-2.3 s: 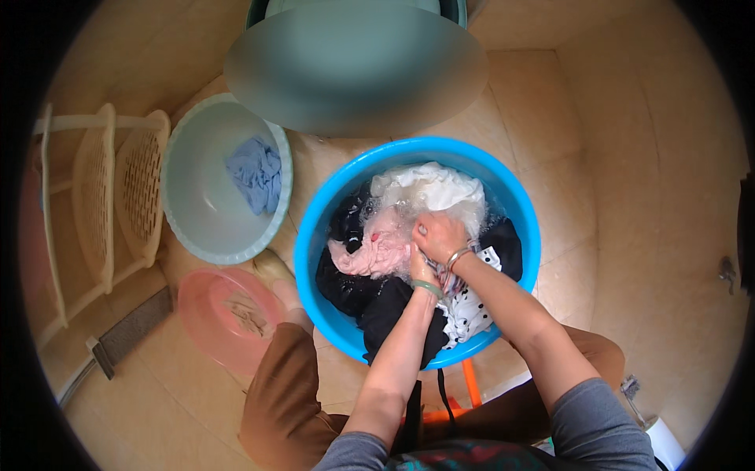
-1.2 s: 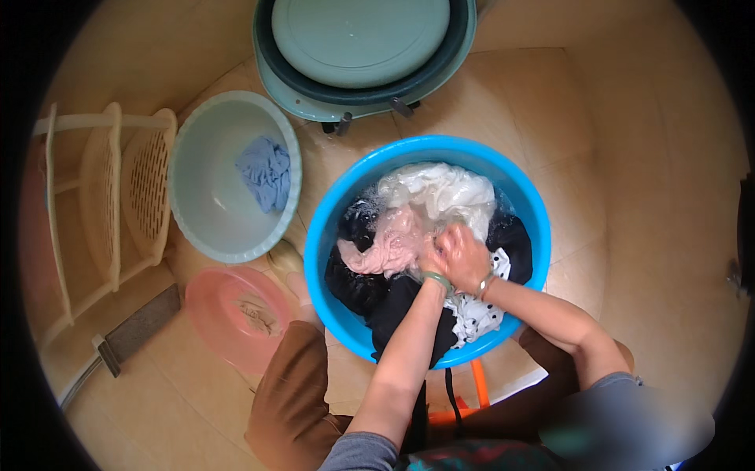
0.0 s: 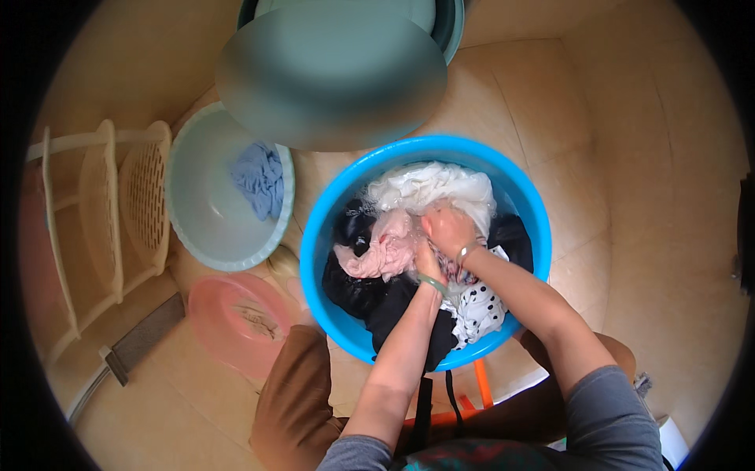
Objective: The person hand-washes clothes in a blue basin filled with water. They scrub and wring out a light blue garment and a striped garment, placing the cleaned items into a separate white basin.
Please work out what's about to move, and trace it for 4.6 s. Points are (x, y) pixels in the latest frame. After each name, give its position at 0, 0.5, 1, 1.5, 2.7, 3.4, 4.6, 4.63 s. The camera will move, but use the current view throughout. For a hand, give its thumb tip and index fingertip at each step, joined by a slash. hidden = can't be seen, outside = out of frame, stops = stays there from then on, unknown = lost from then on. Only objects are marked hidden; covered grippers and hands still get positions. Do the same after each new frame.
pink striped garment: (445, 256) (439, 253) (418, 219) (420, 228) (449, 250) (449, 251) (428, 232) (433, 229)
left hand: (423, 230)/(436, 224) (425, 238)/(435, 236) (414, 217)/(395, 204) (406, 207)/(393, 197) (427, 231)/(438, 233) (425, 228)/(436, 228) (417, 212)/(414, 199) (421, 212)/(419, 202)
right hand: (428, 224)/(432, 222) (438, 275)/(440, 269) (423, 228)/(424, 210) (426, 218)/(421, 210) (432, 277)/(438, 270) (431, 274)/(437, 267) (432, 212)/(428, 201) (435, 211)/(431, 200)

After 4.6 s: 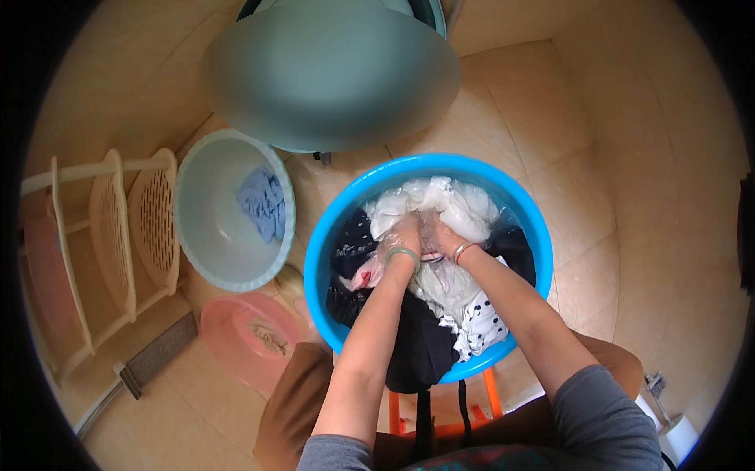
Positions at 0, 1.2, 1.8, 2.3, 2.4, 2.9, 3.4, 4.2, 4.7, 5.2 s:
pink striped garment: (429, 245) (413, 294) (439, 304) (477, 323) (476, 323) (452, 296) (456, 316) (448, 317) (490, 347) (418, 239)
left hand: (416, 229)/(413, 219) (389, 269)/(396, 249) (396, 301)/(381, 263) (440, 329)/(435, 299) (430, 321)/(432, 301) (394, 296)/(417, 278) (439, 320)/(436, 302) (362, 300)/(353, 291) (375, 359)/(382, 345) (419, 263)/(413, 251)
right hand: (430, 226)/(425, 216) (415, 310)/(421, 310) (453, 292)/(442, 250) (496, 342)/(496, 305) (496, 340)/(504, 305) (493, 331)/(506, 308) (494, 337)/(471, 310) (548, 299)/(543, 287) (579, 311)/(595, 295) (435, 262)/(429, 241)

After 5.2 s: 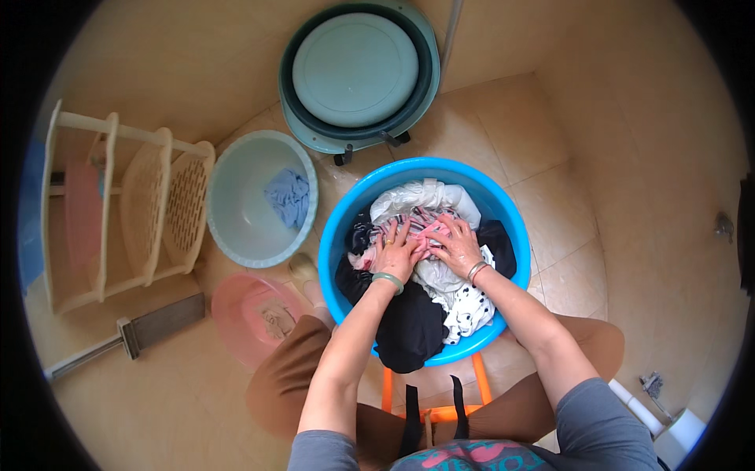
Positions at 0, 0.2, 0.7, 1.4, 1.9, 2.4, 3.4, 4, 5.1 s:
pink striped garment: (420, 232) (422, 234) (421, 236) (463, 272) (437, 292) (453, 260) (444, 299) (456, 288) (435, 309)
left hand: (420, 253)/(415, 243) (417, 247)/(413, 235) (411, 237)/(408, 231) (440, 252)/(433, 211) (410, 256)/(440, 251) (435, 277)/(446, 268) (400, 326)/(456, 308) (487, 327)/(489, 315) (433, 272)/(457, 270)
right hand: (433, 252)/(429, 234) (432, 244)/(427, 231) (443, 230)/(440, 224) (482, 248)/(487, 229) (470, 347)/(461, 343) (490, 214)/(488, 209) (460, 285)/(410, 285) (444, 271)/(433, 264) (475, 237)/(440, 255)

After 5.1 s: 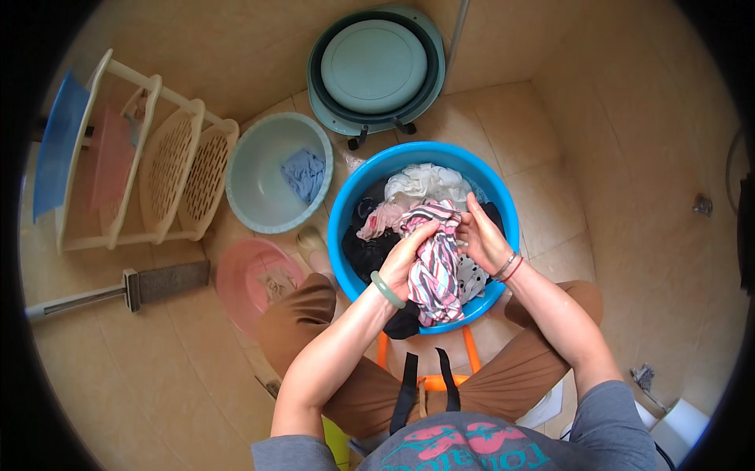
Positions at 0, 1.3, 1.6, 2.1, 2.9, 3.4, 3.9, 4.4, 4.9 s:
pink striped garment: (434, 259) (439, 271) (456, 269) (458, 273) (457, 290) (441, 283) (447, 248) (433, 220) (436, 203)
left hand: (434, 220)/(454, 222) (446, 234)/(456, 233) (453, 233)/(477, 247) (459, 244)/(472, 241) (485, 270)/(487, 252) (470, 270)/(462, 246) (466, 246)/(448, 220) (398, 194)/(406, 177) (400, 186)/(405, 176)
right hand: (469, 198)/(440, 216) (459, 241)/(453, 181) (499, 224)/(447, 189) (462, 217)/(442, 195) (449, 248)/(433, 237) (421, 231)/(424, 241) (433, 196)/(437, 186) (494, 181)/(468, 187) (476, 198)/(461, 178)

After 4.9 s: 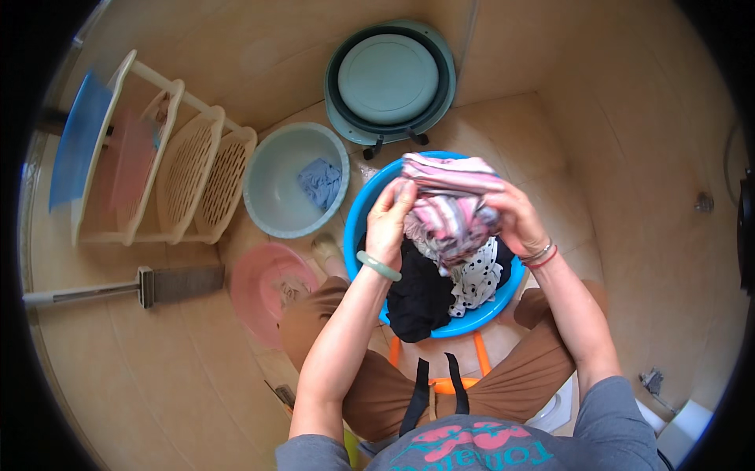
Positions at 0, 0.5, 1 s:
pink striped garment: (448, 206) (402, 184) (260, 263)
left hand: (414, 190)/(419, 182) (358, 165)/(389, 151) (231, 252)/(250, 239)
right hand: (485, 201)/(471, 183) (441, 160)/(437, 145) (274, 246)/(279, 235)

